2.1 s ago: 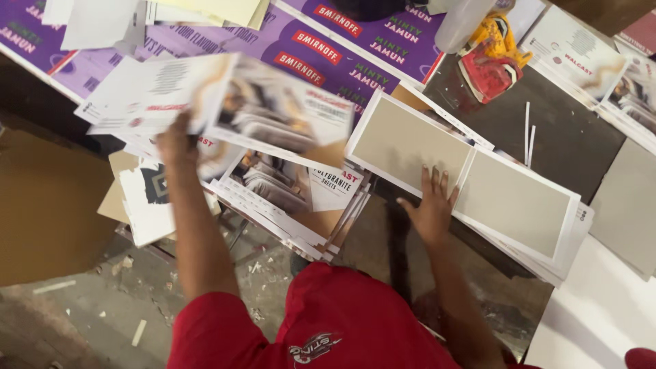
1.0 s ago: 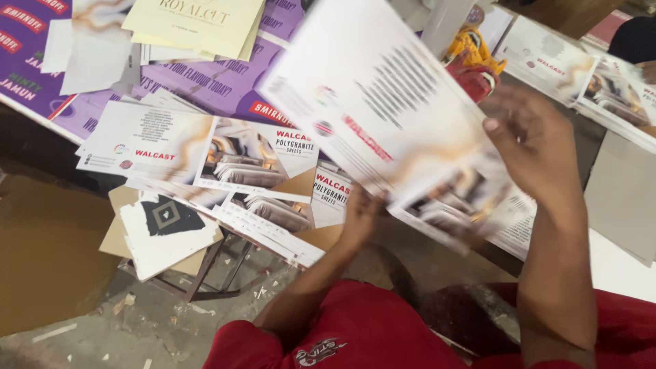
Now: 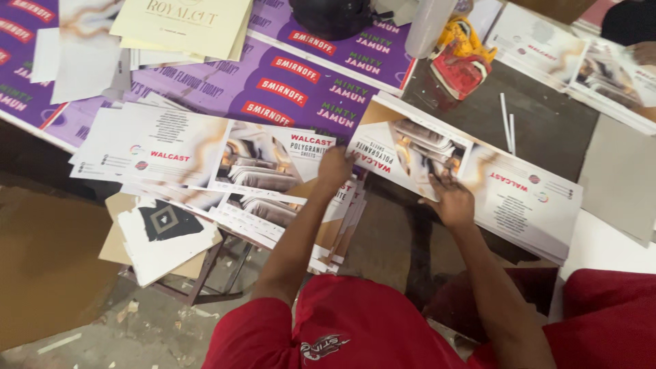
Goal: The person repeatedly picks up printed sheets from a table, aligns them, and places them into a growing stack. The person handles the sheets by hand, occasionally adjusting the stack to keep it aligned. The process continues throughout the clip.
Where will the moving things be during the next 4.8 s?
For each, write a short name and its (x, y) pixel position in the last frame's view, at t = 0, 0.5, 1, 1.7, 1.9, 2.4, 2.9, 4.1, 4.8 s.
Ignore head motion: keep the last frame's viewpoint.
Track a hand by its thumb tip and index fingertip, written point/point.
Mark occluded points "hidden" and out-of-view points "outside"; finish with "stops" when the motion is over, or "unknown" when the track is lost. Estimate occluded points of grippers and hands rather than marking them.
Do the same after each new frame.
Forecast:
Walcast printed cover sheet: (464, 176) (464, 177) (464, 152) (474, 146) (386, 158) (217, 159) (229, 156) (247, 145) (247, 145)
Walcast cover with grey board lining: (453, 174) (453, 174) (453, 174) (453, 174) (453, 174) (453, 174) (542, 110) (306, 156) (266, 194)
left hand: (356, 152)/(344, 150) (366, 152)/(353, 149) (337, 169)/(344, 160) (332, 209)/(325, 196) (321, 162)/(318, 137) (186, 155)/(181, 159) (240, 162)/(215, 150) (238, 149)/(236, 123) (256, 194)/(231, 190)
right hand: (418, 202)/(431, 173) (418, 211)/(433, 178) (500, 189)/(528, 186) (498, 168)/(508, 147) (436, 150)/(439, 113) (387, 194)/(390, 158) (563, 130)/(557, 147) (409, 166)/(410, 161) (332, 224)/(329, 220)

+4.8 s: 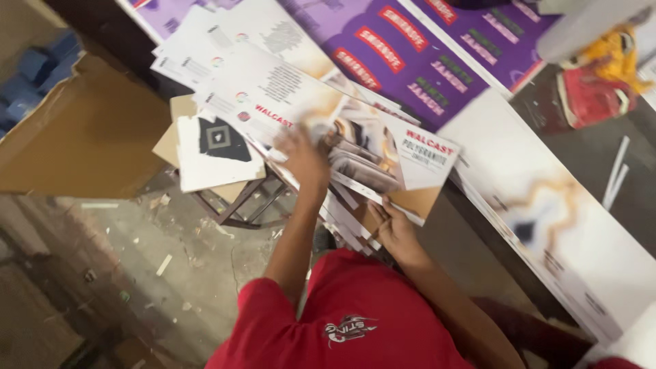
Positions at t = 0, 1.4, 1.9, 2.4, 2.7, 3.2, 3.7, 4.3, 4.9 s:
Walcast cover with grey board lining: (328, 138) (295, 124) stops
Walcast cover with white marble-print lining: (543, 215) (543, 215) (543, 215) (543, 215) (543, 215) (555, 212) (558, 214) (589, 227) (610, 212)
left hand: (319, 135)/(296, 121) (367, 145)/(366, 135) (460, 147)/(448, 124) (468, 143)/(453, 129) (457, 145)/(443, 124) (456, 144)/(442, 126) (458, 149)/(441, 122) (475, 220)/(483, 170) (446, 139)/(456, 111)
right hand: (382, 194)/(381, 188) (467, 185)/(492, 151) (486, 201)/(506, 181) (494, 209)/(502, 199) (618, 266)/(652, 306) (616, 287)/(625, 313) outside outside outside

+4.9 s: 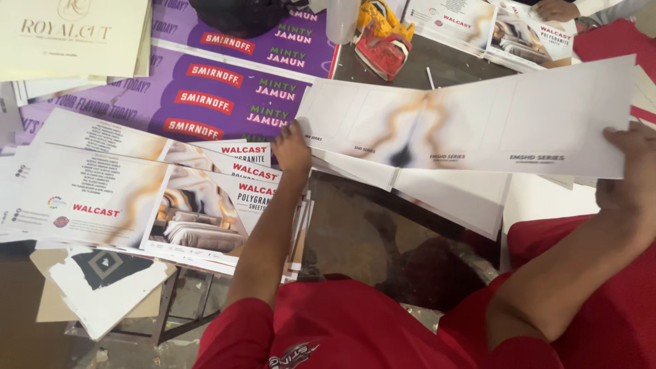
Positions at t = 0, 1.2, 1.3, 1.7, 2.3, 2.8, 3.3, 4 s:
Walcast cover with white marble-print lining: (425, 128) (364, 154) (378, 144) (388, 156) (448, 103) (497, 100) (492, 103) (492, 103)
left hand: (301, 139)/(293, 113) (245, 109)/(241, 102) (237, 106)/(233, 95) (314, 209)/(321, 203) (310, 217)/(313, 192) (316, 230)/(318, 211) (294, 150)/(278, 135) (305, 131)/(276, 121)
right hand: (611, 133)/(611, 123) (500, 138)/(482, 144) (544, 129)/(518, 131) (475, 182)/(439, 161) (516, 117)/(530, 102) (493, 95)/(494, 90) (467, 191)/(499, 202) (461, 186)/(508, 192)

